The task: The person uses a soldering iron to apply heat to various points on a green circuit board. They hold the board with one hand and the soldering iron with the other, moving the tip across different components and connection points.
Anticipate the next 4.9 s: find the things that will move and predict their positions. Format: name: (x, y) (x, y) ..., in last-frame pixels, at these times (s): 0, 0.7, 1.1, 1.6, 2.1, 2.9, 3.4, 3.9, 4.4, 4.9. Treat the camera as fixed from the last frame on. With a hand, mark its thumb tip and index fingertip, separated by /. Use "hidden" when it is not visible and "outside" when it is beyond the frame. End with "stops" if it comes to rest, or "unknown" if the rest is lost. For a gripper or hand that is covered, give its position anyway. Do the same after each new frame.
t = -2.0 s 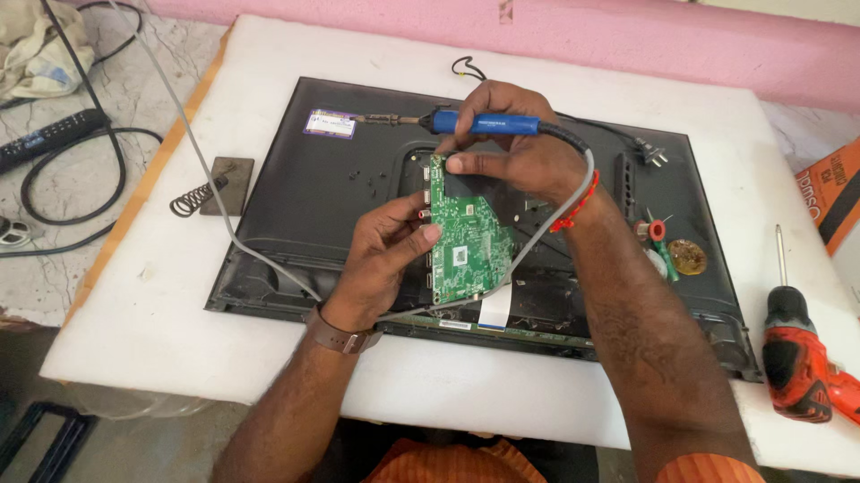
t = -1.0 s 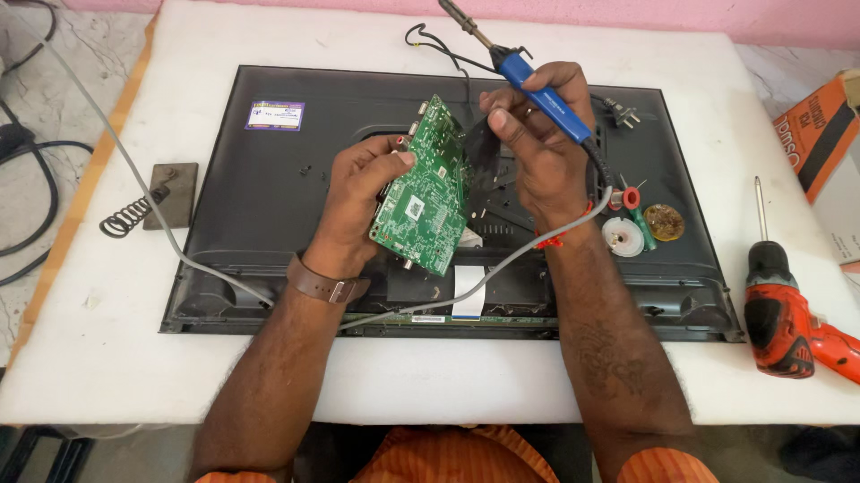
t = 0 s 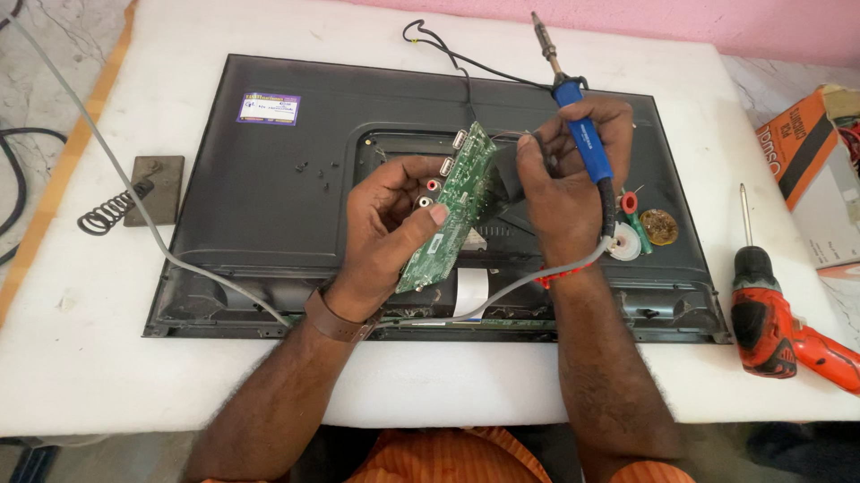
green circuit board: (451, 207) (450, 204) (445, 200) (446, 200) (444, 202) (434, 201) (433, 200) stops
blue-handled soldering iron: (568, 95) (563, 96) (631, 106) (596, 271) (562, 270) (550, 268) (548, 268) (553, 266) (542, 269) (536, 267)
left hand: (441, 207)/(451, 168) (436, 202)/(445, 164) (423, 186)/(438, 164) (429, 188)/(440, 173) (429, 195)/(438, 177) (418, 192)/(430, 174) (417, 193)/(429, 178) (411, 187)/(423, 174) stops
right hand: (525, 138)/(569, 119) (523, 136)/(567, 116) (664, 164)/(624, 146) (651, 298)/(625, 280) (602, 293)/(583, 278) (585, 292)/(571, 275) (583, 291)/(568, 274) (588, 290)/(575, 274) (577, 292)/(565, 276) (571, 287)/(561, 271)

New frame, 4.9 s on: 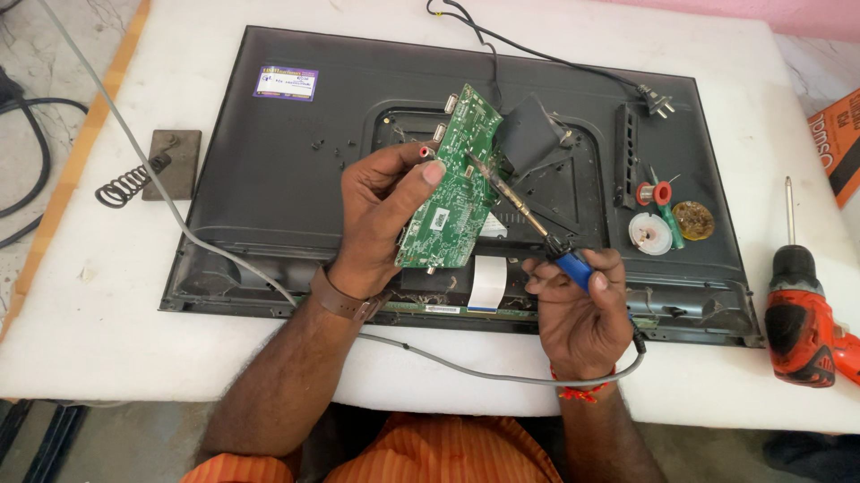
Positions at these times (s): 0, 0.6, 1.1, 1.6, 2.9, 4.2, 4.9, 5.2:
left hand: (433, 170)/(449, 157) (430, 165)/(448, 154) (433, 164)/(450, 158) (429, 160)/(449, 155) (420, 154)/(443, 154) (428, 167)/(442, 164) (409, 157)/(439, 147) (412, 159)/(431, 141)
right hand: (598, 278)/(588, 260) (588, 274)/(579, 255) (588, 270)/(574, 252) (585, 277)/(571, 253) (582, 271)/(568, 248) (573, 277)/(561, 256) stops

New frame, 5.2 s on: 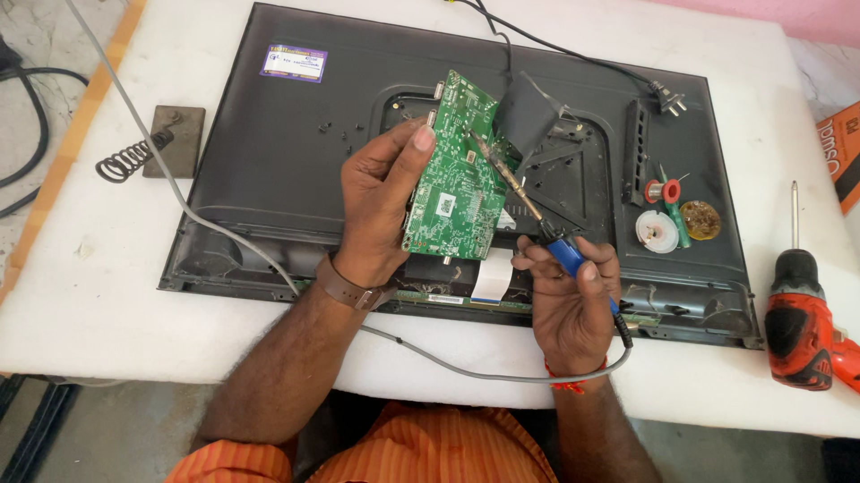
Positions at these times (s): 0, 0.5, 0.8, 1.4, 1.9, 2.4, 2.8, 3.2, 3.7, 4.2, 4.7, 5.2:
left hand: (425, 139)/(444, 122) (425, 138)/(445, 120) (424, 137)/(447, 119) (432, 146)/(448, 123) (436, 149)/(450, 121) (437, 150)/(458, 150) (435, 150)/(443, 164) (434, 151)/(444, 168) (440, 151)/(425, 187) (426, 148)/(435, 169) (420, 134)/(435, 172) (403, 131)/(405, 183)

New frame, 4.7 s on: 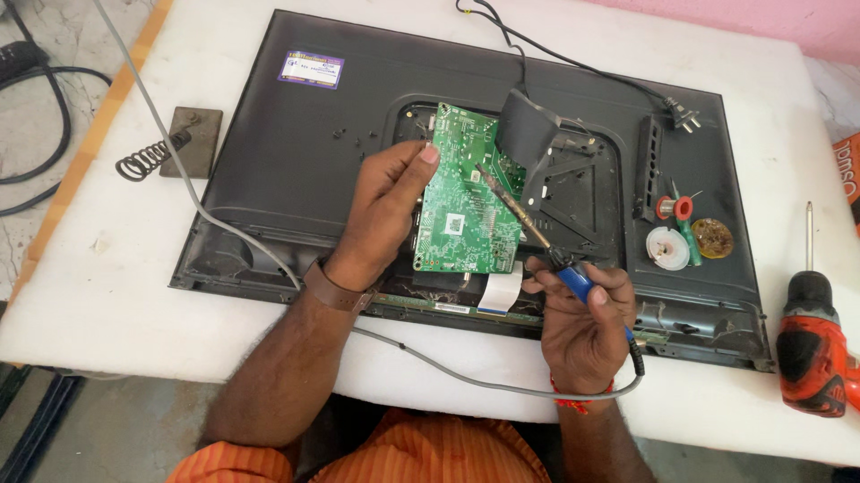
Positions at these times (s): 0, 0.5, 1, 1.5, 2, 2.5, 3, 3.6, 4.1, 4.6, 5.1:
blue-handled soldering iron: (564, 268) (556, 266) (555, 268) (554, 268) (551, 268) (547, 268) (545, 268) (547, 268) (547, 267) (551, 269) (571, 278)
left hand: (433, 146)/(446, 184) (416, 142)/(415, 193) (415, 145)/(426, 195) (418, 144)/(447, 180) (414, 147)/(450, 181) (410, 146)/(427, 193) (414, 151)/(436, 182) (413, 149)/(446, 171) (409, 154)/(449, 165) (411, 150)/(453, 153) (416, 150)/(444, 164)
right hand: (597, 291)/(584, 276) (590, 292)/(578, 269) (587, 291)/(574, 273) (586, 295)/(574, 277) (579, 296)/(570, 277) (577, 297)/(567, 278) (575, 294)/(568, 276) (576, 292)/(568, 278) (575, 292)/(568, 272) (582, 293)/(570, 275) (633, 333)/(591, 307)

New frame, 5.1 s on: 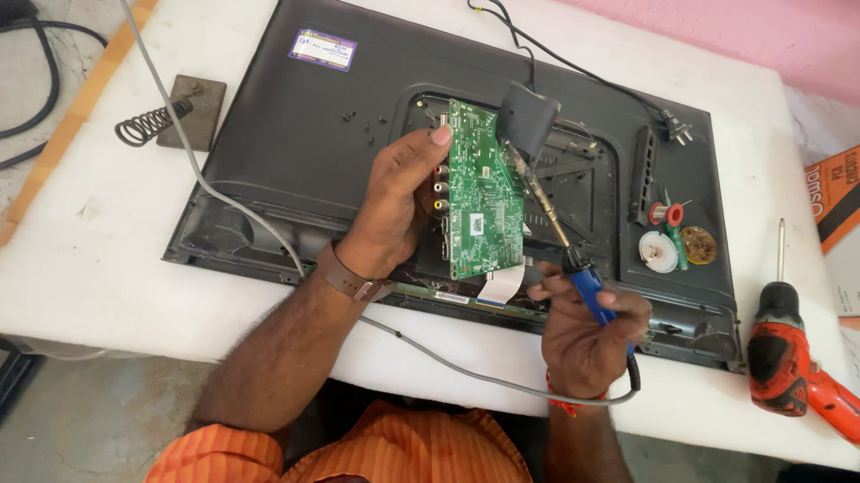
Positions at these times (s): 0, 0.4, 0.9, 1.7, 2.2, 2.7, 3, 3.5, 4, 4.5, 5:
green circuit board: (482, 190) (485, 195) (521, 200) (560, 204) (549, 208) (539, 204) (532, 208) (460, 229) (457, 234) (444, 228) (439, 228)
blue-handled soldering iron: (580, 271) (562, 266) (617, 276) (648, 278) (638, 279) (643, 280) (639, 279) (544, 293) (540, 282) (558, 280) (546, 282)
left hand: (441, 134)/(465, 151) (455, 146)/(461, 170) (488, 181)/(502, 171) (534, 163)/(553, 99) (539, 172)/(553, 92) (520, 171)/(531, 110) (497, 185)/(498, 101) (431, 223)/(413, 150) (408, 238)/(397, 154) (410, 234)/(379, 140) (410, 234)/(368, 140)
right hand: (639, 326)/(600, 300) (472, 324)/(552, 318) (574, 292)/(628, 330) (603, 297)/(663, 332) (585, 297)/(652, 333) (587, 296)/(649, 335) (581, 297)/(644, 332) (539, 360)/(556, 330) (588, 315)/(573, 278) (592, 295)/(582, 284) (579, 290)/(566, 280)

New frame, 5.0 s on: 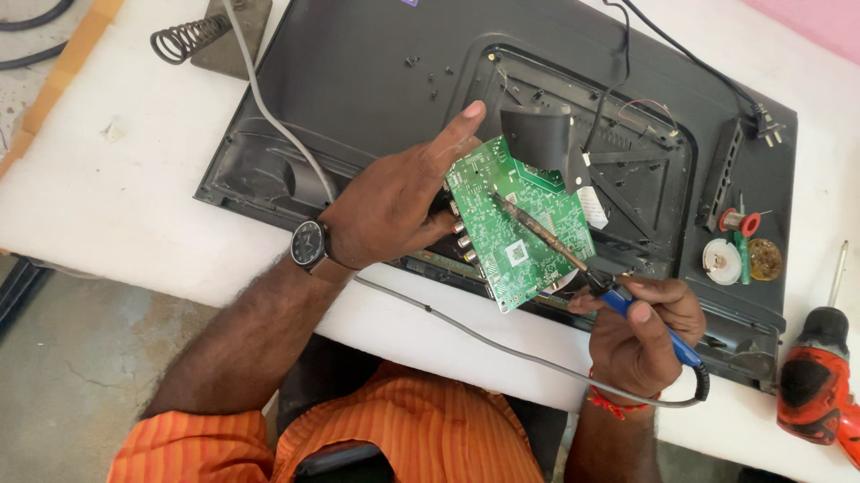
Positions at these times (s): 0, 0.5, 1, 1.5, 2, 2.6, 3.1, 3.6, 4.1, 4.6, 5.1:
blue-handled soldering iron: (609, 293) (604, 292) (601, 288) (598, 286) (596, 287) (592, 289) (589, 289) (588, 295) stops
left hand: (474, 220)/(465, 112) (473, 222)/(462, 117) (470, 221)/(465, 124) (462, 207)/(465, 127) (465, 199)/(472, 140) (463, 203)/(470, 128) (463, 201)/(463, 112) (464, 181)/(483, 143) (461, 184)/(482, 131) (451, 204)/(465, 118) (462, 180)/(485, 142)
right hand: (646, 309)/(632, 295) (637, 314)/(630, 294) (630, 307)/(626, 291) (628, 305)/(623, 290) (624, 306)/(622, 291) (617, 312)/(616, 295) (613, 310)/(611, 296) (613, 316)/(609, 300) stops

